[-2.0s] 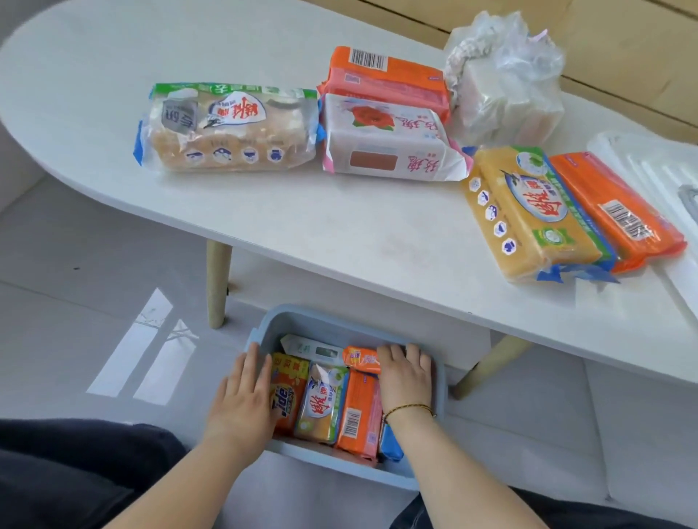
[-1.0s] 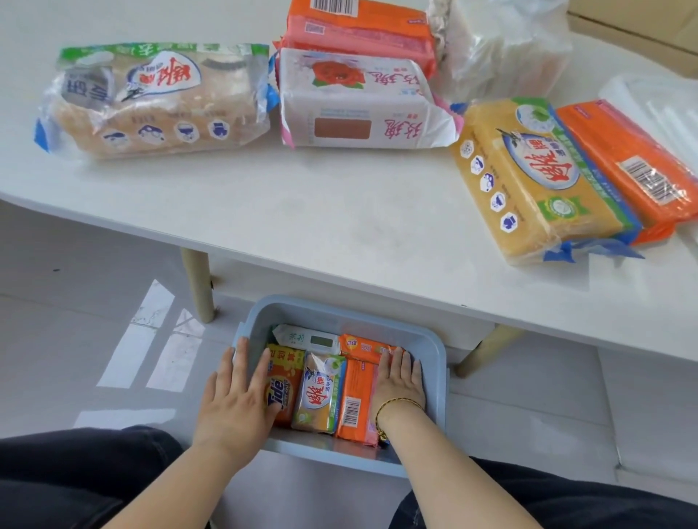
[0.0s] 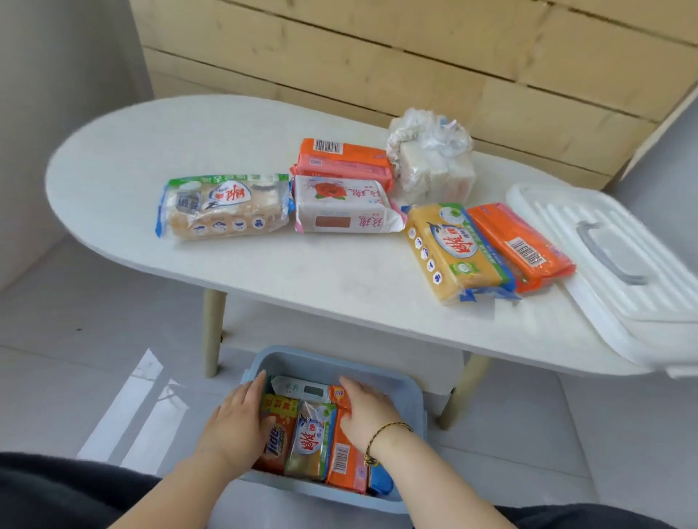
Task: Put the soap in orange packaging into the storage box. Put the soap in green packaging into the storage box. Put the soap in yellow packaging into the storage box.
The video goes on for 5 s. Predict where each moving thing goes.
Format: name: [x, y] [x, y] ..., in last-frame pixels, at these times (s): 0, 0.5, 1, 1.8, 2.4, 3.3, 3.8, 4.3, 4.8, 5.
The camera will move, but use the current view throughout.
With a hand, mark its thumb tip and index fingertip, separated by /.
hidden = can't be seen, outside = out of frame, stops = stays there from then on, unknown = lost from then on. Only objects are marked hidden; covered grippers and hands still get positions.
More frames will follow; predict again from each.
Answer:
green and clear soap pack: [225, 206] [225, 206] [216, 204] [250, 373] [307, 404] [271, 422] [265, 434] stops
yellow soap pack: [456, 251] [456, 251] [456, 251] [456, 251] [456, 251] [456, 251] [456, 251] [444, 238] [448, 264] [394, 311]
left hand: [275, 406]/[263, 360] [104, 290]/[100, 224] [112, 297]/[114, 216] [203, 375]/[199, 332] [231, 439]/[235, 389] [225, 438]/[238, 381] [262, 373]/[286, 356] [269, 368]/[268, 282] [265, 357]/[243, 287] [232, 358]/[203, 304]
right hand: [341, 409]/[334, 368] [260, 214]/[248, 177] [214, 235]/[217, 168] [244, 430]/[245, 317] [291, 425]/[331, 382] [273, 435]/[298, 385] [308, 369]/[303, 337] [421, 256]/[469, 216] [425, 290]/[467, 227] [374, 343]/[397, 255]

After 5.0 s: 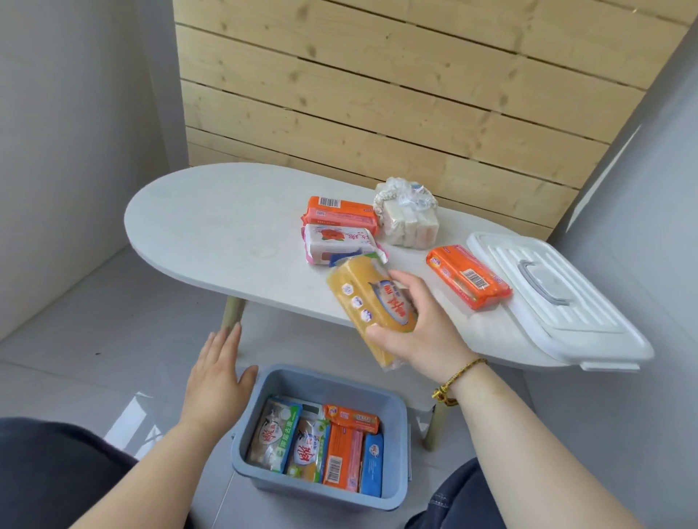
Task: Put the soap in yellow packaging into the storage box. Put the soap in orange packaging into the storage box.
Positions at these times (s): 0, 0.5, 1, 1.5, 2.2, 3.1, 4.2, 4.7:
yellow soap pack: [373, 305] [311, 419] [288, 421] [271, 432] stops
orange soap pack with barcode: [468, 276] [468, 276] [468, 276] [468, 276] [468, 276] [453, 269] [341, 419] [321, 399]
left hand: [253, 358]/[234, 316] [234, 405]/[228, 374] [237, 428]/[236, 408] [248, 426]/[238, 401] [260, 365]/[261, 341] [294, 326]/[289, 276] [269, 416]/[252, 383] [278, 447]/[254, 393]
right hand: [361, 329]/[376, 272] [301, 437]/[315, 389] [258, 434]/[305, 395] [256, 438]/[284, 394] [293, 378]/[297, 351] [444, 285]/[469, 265] [332, 421]/[338, 392] [317, 395]/[322, 401]

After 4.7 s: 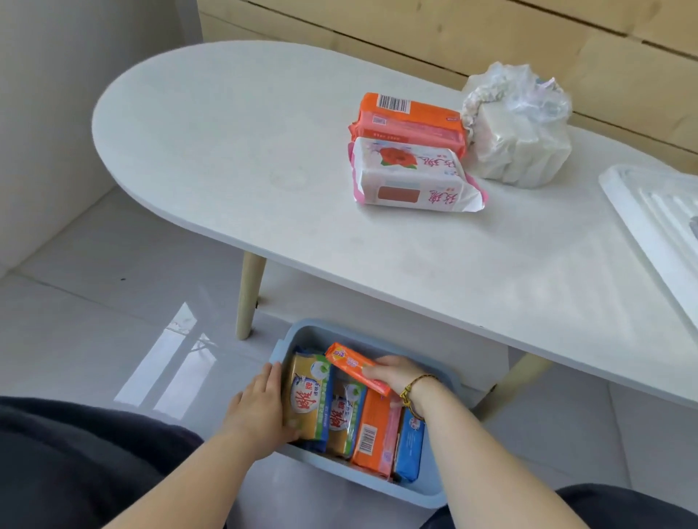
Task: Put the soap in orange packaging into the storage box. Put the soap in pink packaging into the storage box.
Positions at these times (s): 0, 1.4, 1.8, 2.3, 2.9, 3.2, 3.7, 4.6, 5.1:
orange soap pack with barcode: [359, 369] [339, 354] stops
white and pink rose soap pack: [414, 176] [414, 176] [414, 176] [414, 176] [398, 176] [394, 206] [392, 390] [344, 411] [342, 413]
left hand: [306, 420]/[281, 353] [307, 402]/[276, 328] [307, 371]/[283, 315] [314, 310]/[296, 247] [307, 303]/[270, 224] [302, 300]/[268, 221] [278, 363]/[264, 318] [301, 394]/[282, 356] [294, 391]/[280, 354]
right hand: [355, 366]/[360, 369] [350, 394]/[350, 347] [368, 370]/[356, 351] [425, 197]/[424, 146] [393, 205]/[409, 152] [383, 225]/[414, 170] [371, 425]/[399, 347] [335, 407]/[367, 390] [329, 425]/[363, 395]

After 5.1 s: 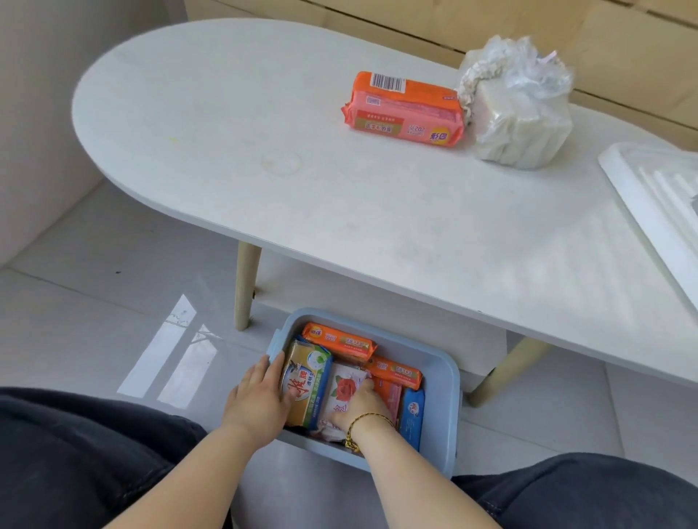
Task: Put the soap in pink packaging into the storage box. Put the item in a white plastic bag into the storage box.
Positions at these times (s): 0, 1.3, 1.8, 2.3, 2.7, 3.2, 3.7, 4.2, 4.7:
pink and orange soap pack: [405, 109] [389, 108] [412, 158] [383, 397] [366, 395] [347, 395] stops
white plastic bag of soap: [516, 104] [516, 104] [516, 104] [516, 104] [516, 104] [516, 104] [516, 104] [516, 104] [496, 99]
left hand: [294, 380]/[279, 343] [265, 213]/[267, 218] [281, 232]/[262, 206] [300, 358]/[282, 298] [315, 440]/[297, 345] [307, 432]/[300, 342] [394, 396]/[395, 371] [372, 208]/[339, 226] [355, 243]/[335, 228]
right hand: [330, 412]/[363, 382] [379, 134]/[405, 85] [375, 164]/[426, 142] [350, 402]/[392, 372] [342, 384]/[390, 374] [326, 382]/[363, 344] [419, 342]/[429, 384] [486, 110]/[587, 37] [475, 106]/[535, 71]

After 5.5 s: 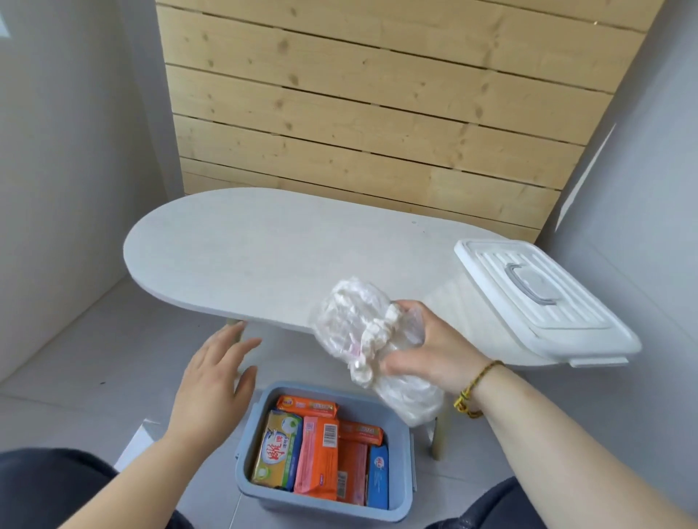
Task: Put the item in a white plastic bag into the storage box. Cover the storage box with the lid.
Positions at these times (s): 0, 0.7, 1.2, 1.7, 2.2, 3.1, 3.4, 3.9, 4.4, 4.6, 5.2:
white plastic bag of soap: [376, 349] [371, 440] [365, 456] [363, 463] [359, 459] [359, 459] [359, 459] [359, 459] [359, 459] hidden hidden
white box lid with grey handle: [538, 292] [538, 292] [538, 292] [538, 292] [538, 292] [536, 292] [530, 297] [552, 286] [439, 392] [352, 431] [320, 449]
left hand: [248, 371]/[254, 341] [280, 477]/[256, 413] [284, 484]/[258, 410] [282, 484]/[258, 407] [349, 402]/[335, 401] [376, 332]/[349, 322] [376, 334]/[348, 328] [383, 340]/[355, 311] [343, 318]/[332, 292] [247, 374]/[260, 349] [250, 391]/[258, 370]
right hand: [378, 367]/[378, 318] [357, 430]/[392, 402] [334, 450]/[379, 425] [345, 443]/[370, 424] [430, 372]/[424, 361] [516, 283]/[530, 295] [515, 288]/[536, 291] [568, 272]/[566, 272] [476, 365]/[457, 361] [381, 409]/[367, 382] [411, 441]/[404, 439]

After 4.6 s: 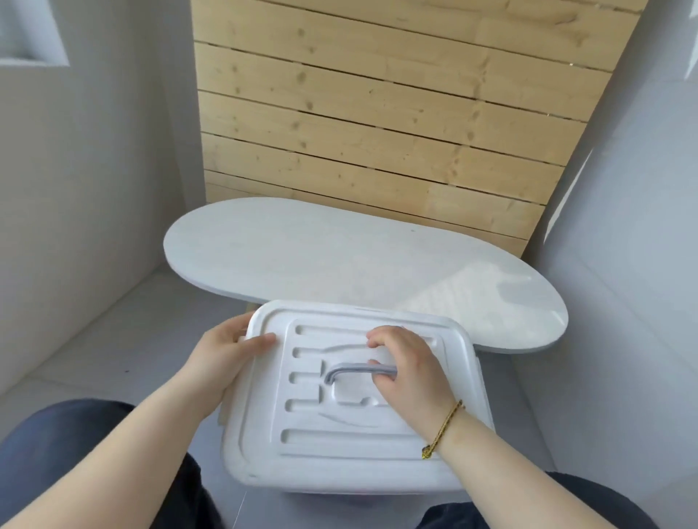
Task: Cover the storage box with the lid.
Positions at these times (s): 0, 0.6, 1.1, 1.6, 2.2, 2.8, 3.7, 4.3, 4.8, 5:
white box lid with grey handle: [354, 395] [325, 424] [329, 438] [332, 439] [325, 437] [321, 437] [334, 433] stops
left hand: [273, 339]/[284, 319] [268, 366]/[274, 350] [275, 386]/[266, 368] [280, 382]/[273, 367] [355, 426]/[341, 393] [345, 455]/[341, 405] [307, 423]/[311, 410] [270, 403]/[248, 407] [268, 416]/[259, 404] [270, 414]/[256, 408]
right hand: [379, 371]/[368, 348] [404, 415]/[399, 416] [404, 425]/[408, 424] [401, 423]/[408, 424] [395, 421]/[407, 416] [392, 426]/[400, 436] [325, 413]/[328, 389] [314, 416]/[319, 387] stops

